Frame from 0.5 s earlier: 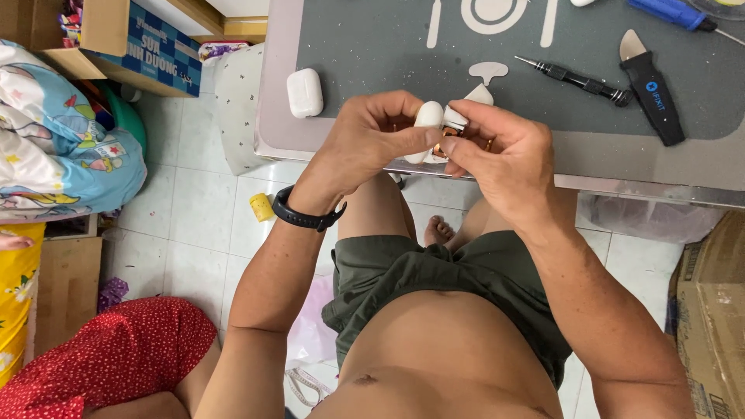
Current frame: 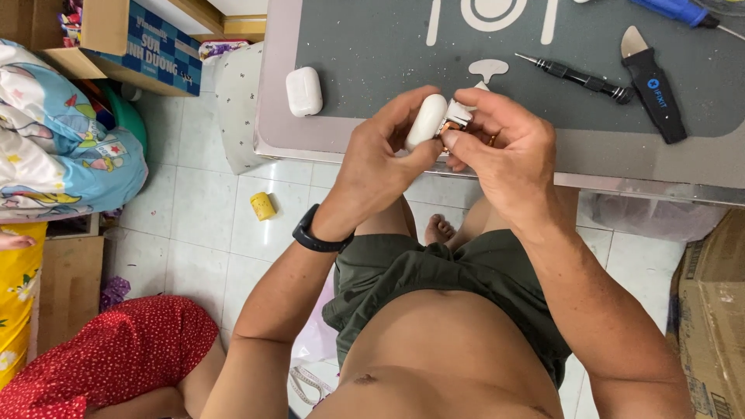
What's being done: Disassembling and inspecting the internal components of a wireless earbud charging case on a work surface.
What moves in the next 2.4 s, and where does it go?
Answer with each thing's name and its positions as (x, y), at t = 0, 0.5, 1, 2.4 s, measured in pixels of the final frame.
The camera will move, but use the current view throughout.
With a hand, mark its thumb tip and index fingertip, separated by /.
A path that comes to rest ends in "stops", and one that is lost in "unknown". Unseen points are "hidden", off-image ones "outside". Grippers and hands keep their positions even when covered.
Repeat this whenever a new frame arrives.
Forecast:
white earbud case lid with exposed circuit assembly: (436, 122) (433, 120) (406, 95) (422, 100)
white earbud case outer shell: (480, 90) (480, 90) (480, 90) (443, 109)
left hand: (432, 149)/(434, 98) (431, 145)/(427, 94) (407, 120)/(395, 70) (432, 124)/(423, 94)
right hand: (452, 140)/(458, 98) (457, 137)/(462, 90) (461, 143)/(496, 56) (427, 130)/(447, 80)

